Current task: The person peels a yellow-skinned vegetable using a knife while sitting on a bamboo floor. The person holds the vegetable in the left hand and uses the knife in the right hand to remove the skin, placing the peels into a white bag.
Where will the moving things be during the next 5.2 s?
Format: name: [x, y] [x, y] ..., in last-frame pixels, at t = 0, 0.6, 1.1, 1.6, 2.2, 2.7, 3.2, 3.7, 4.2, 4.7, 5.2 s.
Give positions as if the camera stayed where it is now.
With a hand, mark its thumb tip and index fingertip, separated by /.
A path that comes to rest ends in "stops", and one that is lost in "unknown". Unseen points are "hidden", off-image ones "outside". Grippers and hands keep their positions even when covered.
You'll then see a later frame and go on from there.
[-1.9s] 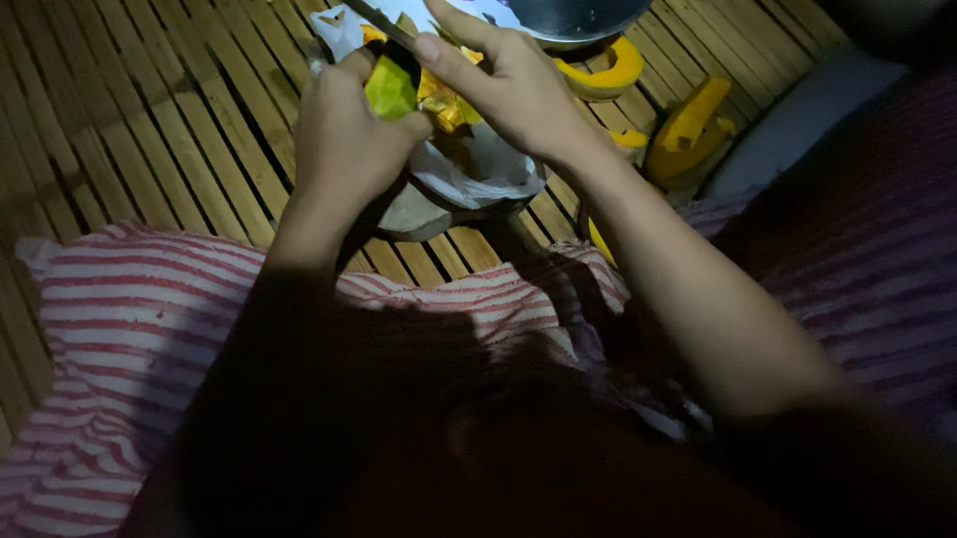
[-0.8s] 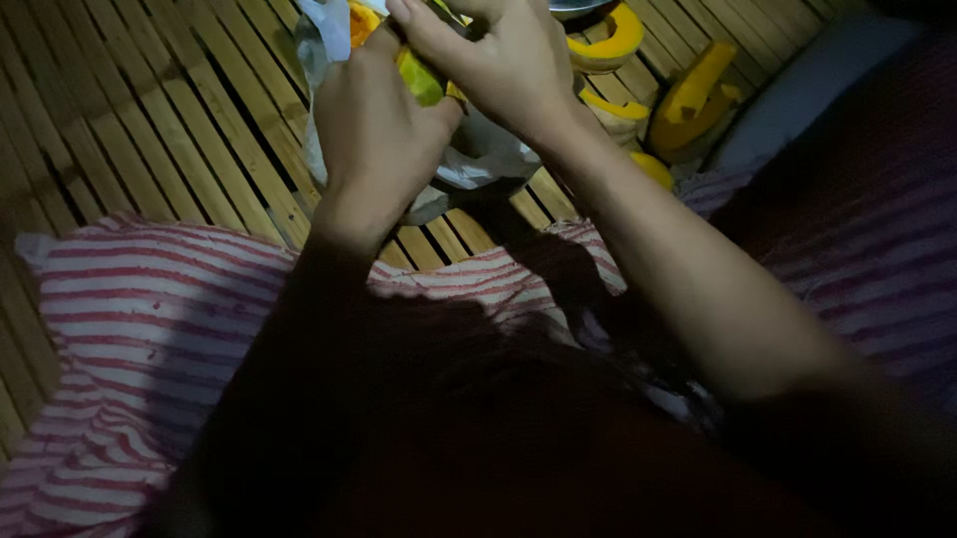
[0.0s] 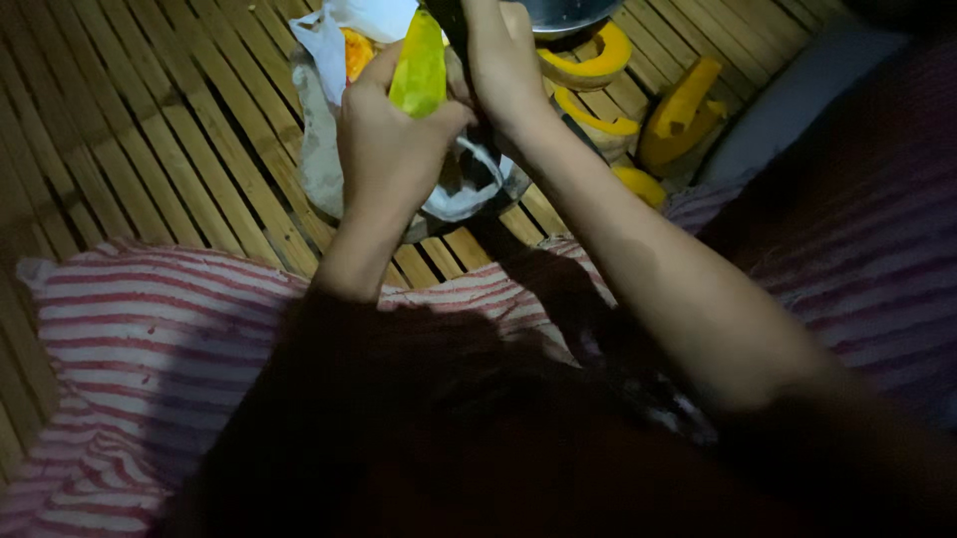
peeled yellow-green squash wedge: [420, 66] [354, 134] [343, 101] [354, 98] [371, 101] [404, 97] [405, 98] [425, 102] outside outside [558, 2]
long dark-bladed knife: [450, 25] [347, 38] [360, 49] [355, 42] hidden hidden [443, 49] [392, 16] [480, 73] [573, 118] [569, 128]
left hand: [455, 106]/[423, 43] [376, 67]/[384, 96] [398, 95]/[383, 98] [394, 115]/[379, 104] [407, 115]/[386, 95] [428, 117]/[388, 76] [429, 121]/[397, 74] [441, 133]/[409, 88] [445, 61]/outside [531, 29]/outside [518, 22]/[529, 12]
right hand: outside/[462, 56] [403, 75]/[391, 16] [392, 96]/[382, 7] [385, 68]/[369, 51] [381, 49]/[371, 72] [394, 26]/[412, 78] [405, 22]/[420, 79] [418, 43]/[429, 75] [470, 77]/[457, 64] [450, 109]/[467, 95] [461, 132]/[476, 117]

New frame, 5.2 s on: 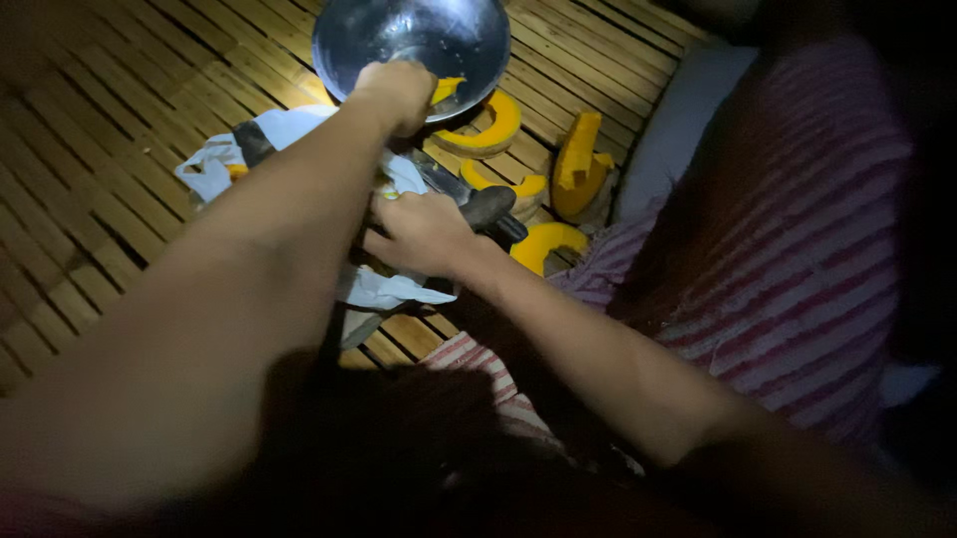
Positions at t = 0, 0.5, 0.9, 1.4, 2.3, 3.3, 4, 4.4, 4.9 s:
peeled yellow-green squash wedge: [444, 90] [425, 77] [402, 98] stops
long dark-bladed knife: [476, 209] [469, 216] [430, 167] [369, 91] [374, 135] [483, 36] [323, 223] [335, 234] [391, 171]
curved squash slice with rind: [549, 244] [549, 244] [549, 244] [549, 244] [560, 297] [239, 184] [286, 241] [280, 269] [270, 269]
left hand: [413, 111]/[422, 98] [416, 117]/[415, 90] [325, 148]/[328, 126] [505, 281]/[501, 272] [560, 254]/[555, 222] [156, 149]/[230, 128] [192, 206]/[254, 194] [209, 253]/[257, 222] [196, 238]/[241, 212]
right hand: [369, 236]/[384, 215] [350, 267]/[373, 213] [359, 227]/[354, 183] [410, 138]/[408, 125] [411, 154]/[391, 131] [447, 36]/[437, 32] [352, 245]/[310, 208] [377, 279]/[384, 219] [368, 221]/[417, 244]

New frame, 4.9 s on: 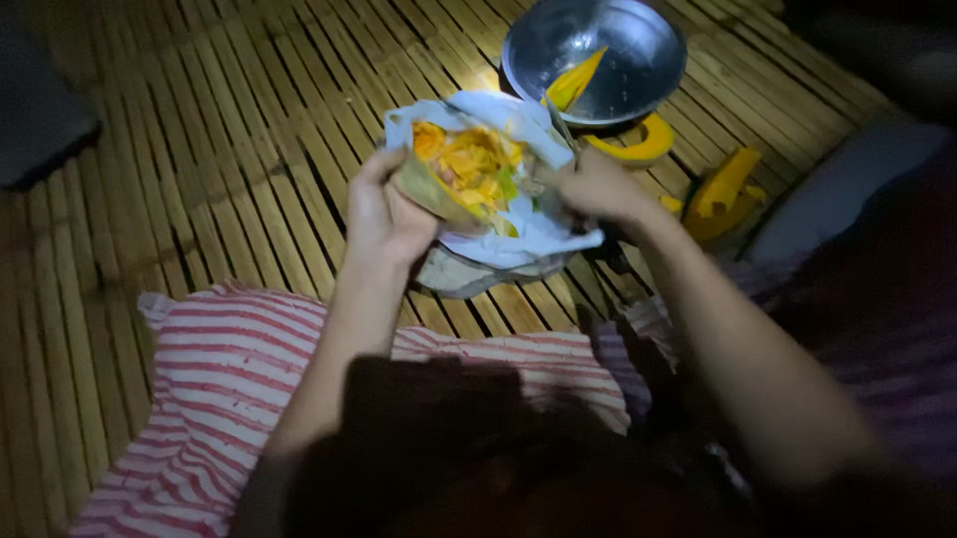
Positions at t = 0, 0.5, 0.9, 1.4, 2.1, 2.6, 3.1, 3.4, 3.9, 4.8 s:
long dark-bladed knife: [556, 131] [489, 102] [444, 146] [460, 134] [462, 116] [427, 141] [435, 147] [436, 143] [438, 141] [515, 91]
curved squash slice with rind: [434, 191] [449, 166] [454, 163] [453, 171] [446, 161] [444, 161] [465, 155] [463, 157] [466, 154] [493, 157]
left hand: [393, 151]/[428, 140] [409, 119]/[461, 139] [421, 119]/[456, 131] [430, 121]/[463, 134] [415, 126]/[451, 143] [417, 129]/[427, 152] [425, 147]/[435, 172] [425, 149]/[435, 174] [428, 152]/[438, 177] [453, 142]/[458, 167]
right hand: [526, 168]/[555, 201] [519, 110]/[548, 187] [485, 184]/[526, 209] [478, 188]/[482, 110] [496, 149]/[494, 110] [460, 167]/[453, 107] [466, 187]/[478, 127] [473, 181]/[483, 128] [465, 179]/[478, 129] [522, 98]/[532, 150]

